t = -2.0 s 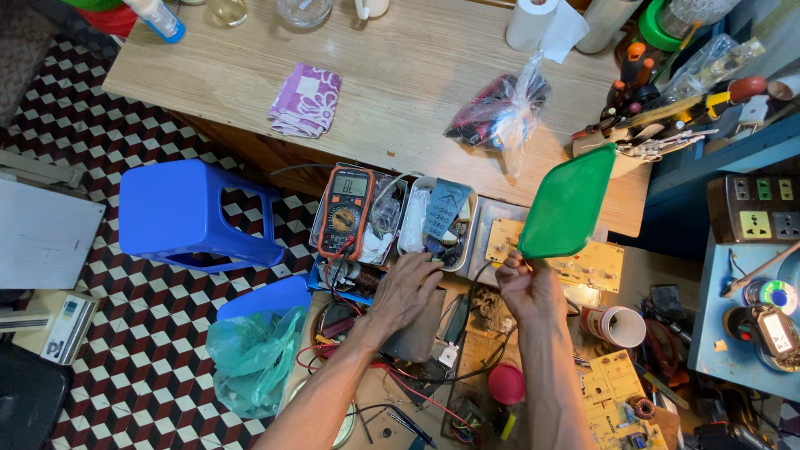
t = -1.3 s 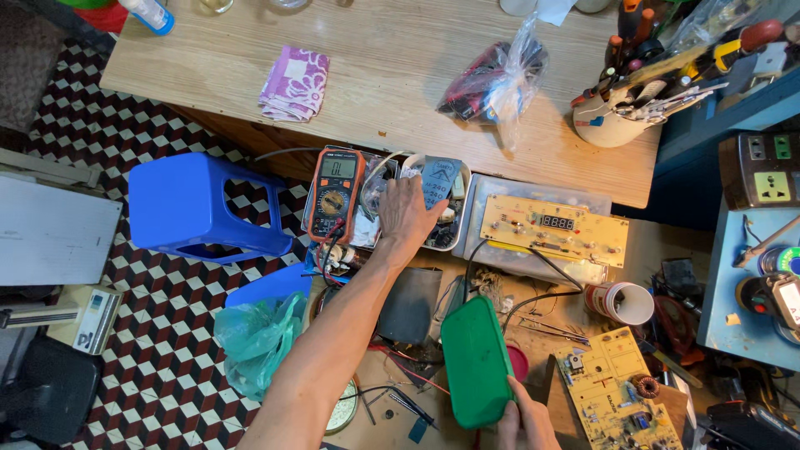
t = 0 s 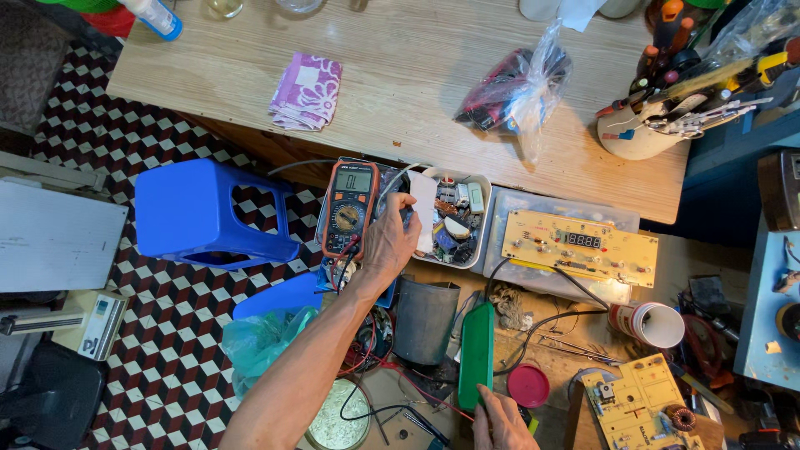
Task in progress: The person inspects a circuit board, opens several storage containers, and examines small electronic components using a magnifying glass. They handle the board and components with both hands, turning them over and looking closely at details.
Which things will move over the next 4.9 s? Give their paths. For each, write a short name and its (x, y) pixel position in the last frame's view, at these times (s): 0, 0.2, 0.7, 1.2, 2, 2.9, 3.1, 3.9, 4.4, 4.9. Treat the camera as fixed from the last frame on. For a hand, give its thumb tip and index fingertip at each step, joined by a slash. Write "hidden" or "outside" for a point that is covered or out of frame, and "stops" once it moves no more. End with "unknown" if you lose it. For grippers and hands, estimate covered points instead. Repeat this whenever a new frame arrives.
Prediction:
green plastic lid: (476, 355) (474, 359) (474, 360) (477, 361) (480, 362) (570, 191) (595, 184) (456, 216) stops
white paper packet: (422, 206) (431, 204) (441, 195) (442, 198) (444, 190) (428, 194) (428, 194) hidden hidden hidden
left hand: (416, 216)/(406, 201) (421, 220)/(421, 210) (424, 254)/(430, 209) (426, 226)/(425, 217) (429, 200)/(440, 190) (439, 234)/(440, 215) (453, 241)/(444, 217) (408, 218)/(402, 206) (418, 205)/(413, 193) (413, 210)/(418, 181)
right hand: (480, 411)/(483, 384) (479, 412)/(483, 385) (478, 416)/(483, 387) (481, 414)/(485, 390) (485, 412)/(491, 389) (600, 271)/(639, 247) (622, 265)/(667, 243) (486, 257)/(494, 240) (479, 252)/(486, 244) (480, 250)/(480, 247)

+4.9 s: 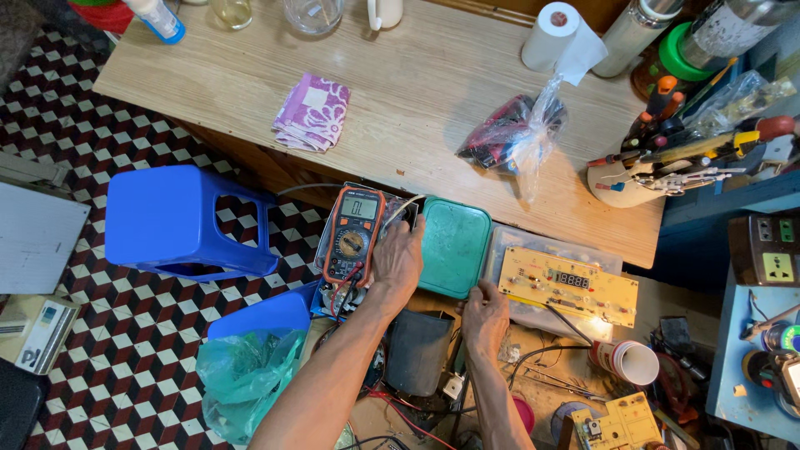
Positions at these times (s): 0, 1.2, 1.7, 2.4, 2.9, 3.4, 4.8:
green plastic lid: (451, 246) (451, 246) (459, 231) (479, 152) stops
white tub of mixed small parts: (450, 252) (449, 254) (455, 247) (472, 166) stops
green plastic lid: hidden hidden hidden (447, 255) (449, 259) (460, 259) outside
white tub of black and red capacitors: hidden hidden hidden (445, 261) (447, 266) (456, 269) outside
left hand: (412, 240)/(419, 212) (418, 270)/(401, 274) (449, 261)/(449, 262) (445, 228)/(442, 208) (444, 224)/(436, 204) (467, 225)/(457, 204) outside
right hand: (476, 284)/(474, 280) (476, 289)/(476, 291) (488, 271)/(484, 273) (469, 320)/(467, 309) (460, 305)/(455, 306) (476, 303)/(465, 305) outside

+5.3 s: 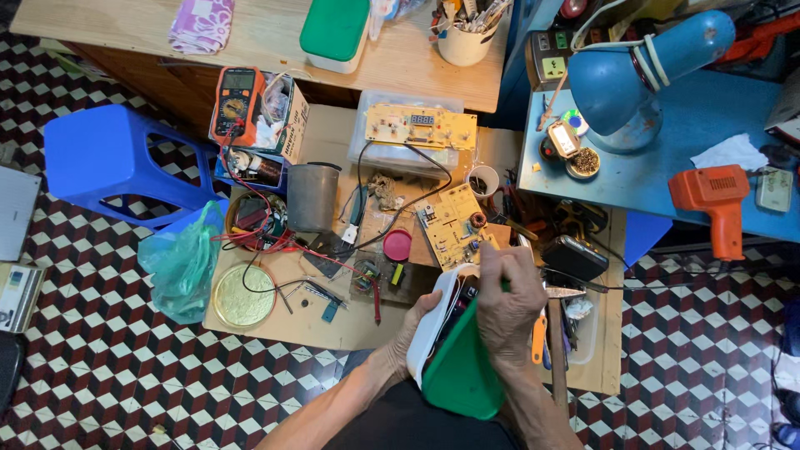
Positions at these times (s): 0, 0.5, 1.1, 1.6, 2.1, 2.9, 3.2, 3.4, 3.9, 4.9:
green plastic lid: (465, 365) (564, 405) (519, 387) (535, 354) (536, 355) (529, 355) (525, 361) (526, 359) (522, 359) (527, 322)
white tub of black and red capacitors: (448, 335) (445, 289) (480, 233) (491, 219) (481, 223) (479, 226) (478, 226) (478, 225) (477, 220) (471, 244)
left hand: (436, 289)/(472, 300) (403, 243)/(466, 261) (461, 228)/(452, 201) (463, 231)/(460, 184) (484, 226)/(457, 206) (452, 215)/(439, 183) (441, 210)/(445, 193) (441, 210)/(446, 190) (487, 228)/(431, 160) (455, 217)/(454, 196)
right hand: (489, 249)/(487, 281) (547, 271)/(536, 297) (517, 279)/(512, 272) (525, 260)/(521, 235) (516, 265)/(516, 247) (519, 264)/(516, 243) (516, 266)/(512, 255) (516, 264)/(512, 249) (508, 265)/(508, 242) (533, 183)/(533, 171)

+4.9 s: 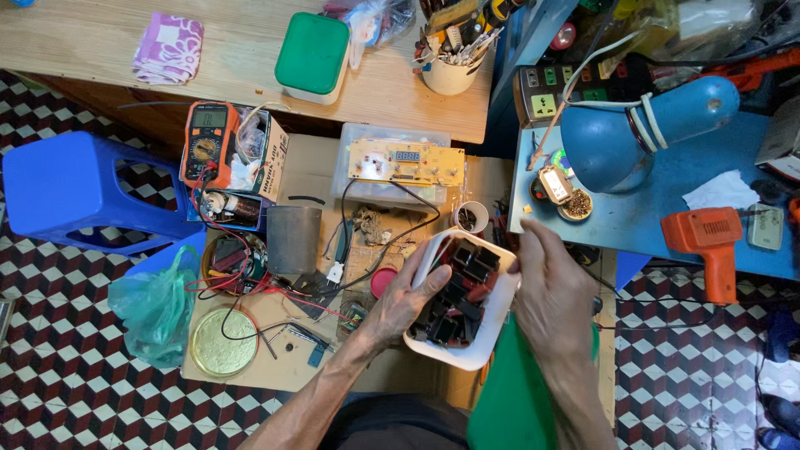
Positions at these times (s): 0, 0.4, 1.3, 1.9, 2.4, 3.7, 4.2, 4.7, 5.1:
green plastic lid: (312, 53) (312, 53) (312, 53) (312, 53) (312, 53) (314, 129) (313, 163) (305, 162) (305, 162)
white tub of mixed small parts: (314, 69) (314, 69) (314, 69) (314, 69) (314, 69) (311, 136) (313, 169) (298, 161) (298, 161)
green plastic lid: (522, 394) (470, 334) (465, 324) (338, 207) (306, 152) hidden hidden hidden hidden
white tub of black and red capacitors: (461, 297) (449, 330) (454, 329) (340, 217) (308, 168) hidden hidden hidden hidden
yellow circuit board with digit display: (406, 162) (406, 162) (406, 162) (406, 162) (406, 162) (406, 162) (406, 162) (406, 162) (420, 172)
left hand: (444, 272)/(442, 242) (421, 287)/(442, 263) (446, 327)/(434, 278) (311, 244)/(315, 227) (287, 165)/(299, 174) (302, 132)/(283, 123) (307, 184)/(287, 152) (403, 193)/(404, 140) (405, 197)/(415, 149)
right hand: (525, 242)/(524, 226) (555, 264)/(553, 245) (507, 279)/(474, 282) (358, 190)/(363, 193) (332, 158)/(331, 178) (341, 128)/(345, 130) (345, 162)/(361, 155) (386, 253)/(398, 241) (427, 294)/(432, 280)

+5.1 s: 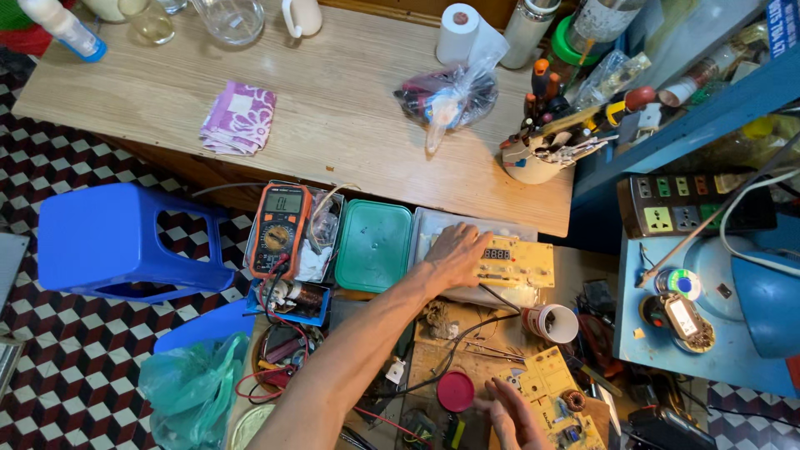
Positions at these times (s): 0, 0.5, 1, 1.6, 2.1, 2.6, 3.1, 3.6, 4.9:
yellow circuit board with digit display: (492, 260) (361, 233) (351, 242) stops
left hand: (473, 285)/(487, 235) (363, 269)/(332, 225) (430, 322)/(442, 297) (415, 298)/(405, 288) (411, 279)/(413, 284) (408, 284)/(414, 289) (408, 285)/(410, 290) (399, 287)/(408, 290) (438, 317)/(435, 310)
right hand: (497, 401)/(499, 381) (527, 278)/(538, 264) (472, 319)/(466, 307) (466, 283)/(457, 286) (474, 286)/(463, 289) (506, 304)/(496, 302) (516, 300)/(508, 307) (530, 296)/(524, 304) (567, 250)/(555, 254)

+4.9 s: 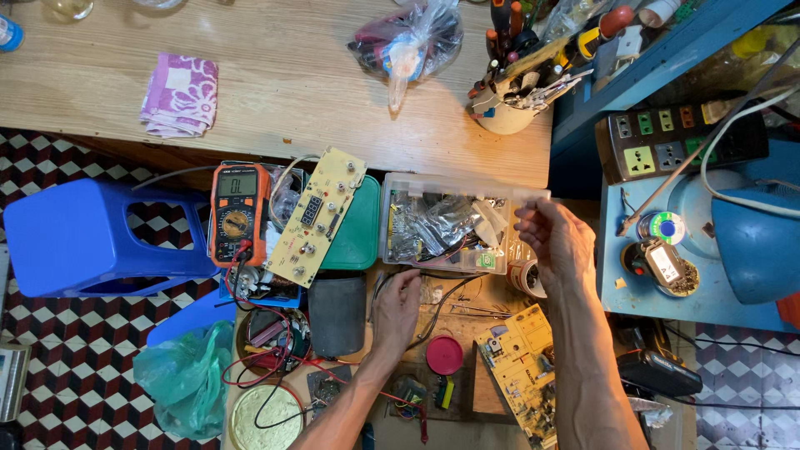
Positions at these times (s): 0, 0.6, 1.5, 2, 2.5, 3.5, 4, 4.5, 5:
clear plastic box with yellow label: (450, 225) (448, 221) (458, 211) (465, 162) (486, 153) (487, 138) stops
left hand: (417, 281)/(415, 273) (389, 261)/(388, 265) (422, 240)/(426, 248) (433, 180)/(433, 187) (454, 168)/(456, 184) (431, 248)/(436, 261) (433, 248)/(439, 265) (438, 253)/(440, 273) (448, 171)/(440, 186)
right hand: (543, 198)/(531, 204) (503, 234)/(522, 240) (506, 230)/(508, 239) (525, 202)/(523, 200) (530, 189)/(530, 185) (447, 280)/(449, 274) (448, 270)/(447, 266) (458, 255)/(446, 255) (449, 275)/(453, 270)

